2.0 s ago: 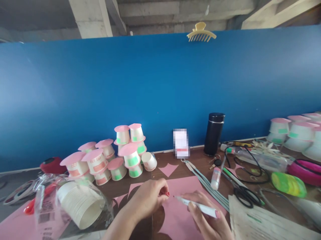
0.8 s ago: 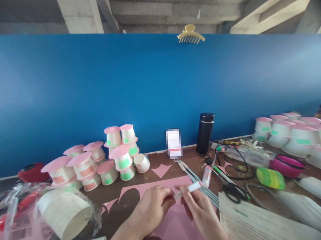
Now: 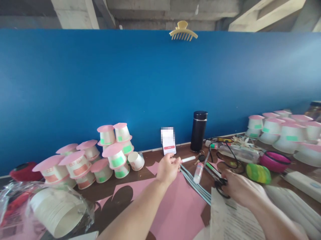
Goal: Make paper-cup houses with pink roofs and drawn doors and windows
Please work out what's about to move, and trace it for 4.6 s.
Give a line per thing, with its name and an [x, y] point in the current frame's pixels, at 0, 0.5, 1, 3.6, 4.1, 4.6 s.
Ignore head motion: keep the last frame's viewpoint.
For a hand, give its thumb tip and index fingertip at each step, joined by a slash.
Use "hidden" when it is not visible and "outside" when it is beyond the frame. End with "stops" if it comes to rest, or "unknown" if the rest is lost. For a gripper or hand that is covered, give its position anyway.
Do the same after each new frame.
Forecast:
black-handled scissors: [219, 181] [212, 164] [205, 161] [174, 200] [170, 193] [169, 197]
pink paper sheet with round cutouts: [176, 203] [176, 203] [169, 203] [145, 175] [152, 173] [151, 174]
left hand: [178, 158]/[175, 155] [150, 174]/[154, 178] [167, 187]/[165, 175] [138, 173]/[138, 177] [148, 179]/[148, 170] [153, 180]/[156, 174]
right hand: [225, 185]/[223, 181] [214, 169]/[213, 163] [205, 168]/[202, 158] [180, 215]/[181, 211] [171, 204]/[179, 203] [168, 207]/[173, 205]

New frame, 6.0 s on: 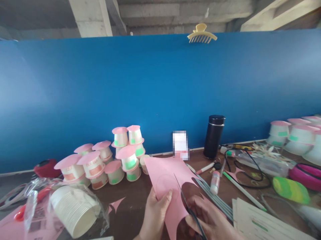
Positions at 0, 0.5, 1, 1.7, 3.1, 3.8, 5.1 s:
left hand: [172, 189]/[171, 182] [172, 189]/[168, 183] [172, 189]/[163, 177] [172, 188]/[163, 176] [171, 187]/[165, 177] [169, 186]/[164, 174] [168, 187]/[167, 178]
right hand: [183, 213]/[191, 218] [183, 211]/[190, 218] [182, 212]/[188, 217] [181, 212]/[186, 214] [182, 212]/[188, 218] [182, 212]/[187, 216] [184, 211]/[186, 212]

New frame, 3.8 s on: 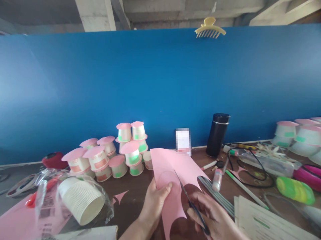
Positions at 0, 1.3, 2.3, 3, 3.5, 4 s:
left hand: [172, 181]/[166, 170] [171, 181]/[169, 174] [171, 182]/[167, 169] [170, 179]/[171, 176] [169, 179]/[172, 180] [169, 180]/[172, 180]
right hand: [185, 206]/[188, 210] [186, 206]/[187, 207] [189, 207]/[188, 208] [188, 210]/[190, 212] [187, 214]/[190, 217] [187, 213]/[189, 215]

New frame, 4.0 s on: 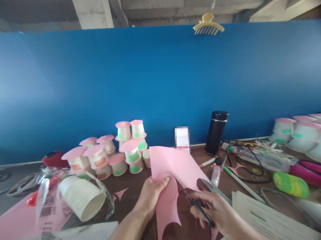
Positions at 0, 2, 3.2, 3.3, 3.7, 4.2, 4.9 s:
left hand: [169, 176]/[171, 177] [170, 177]/[172, 178] [171, 180]/[173, 179] [171, 180]/[173, 180] [173, 181]/[174, 182] stops

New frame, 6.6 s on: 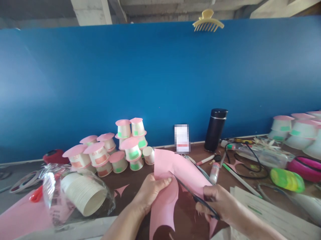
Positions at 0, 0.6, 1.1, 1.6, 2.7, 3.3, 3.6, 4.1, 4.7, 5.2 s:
black-handled scissors: [195, 197] [225, 220] [209, 211] [207, 208] [197, 201] stops
pink paper sheet with round cutouts: [174, 167] [175, 170] [176, 173] [176, 174] [180, 177] stops
left hand: [173, 178]/[174, 178] [171, 177]/[172, 177] [172, 179]/[173, 182] [173, 181]/[173, 183] [179, 189]/[184, 190] stops
right hand: [193, 206]/[204, 212] [232, 233]/[223, 218] [208, 214]/[203, 222] [206, 212]/[201, 217] [197, 210]/[193, 211] [194, 209]/[189, 210] [194, 210]/[189, 211] [196, 211]/[189, 210] [196, 215]/[197, 218] [195, 211]/[197, 217]

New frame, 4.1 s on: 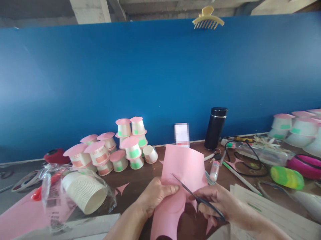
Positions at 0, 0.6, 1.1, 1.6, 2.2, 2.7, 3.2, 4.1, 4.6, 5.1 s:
right hand: [197, 208]/[189, 207] [197, 212]/[197, 215] [195, 208]/[197, 214] [194, 208]/[194, 213] [195, 207]/[199, 213] [194, 206]/[198, 213] [195, 207]/[199, 213] [195, 208]/[200, 216] [196, 209]/[201, 219] [197, 208]/[206, 219]

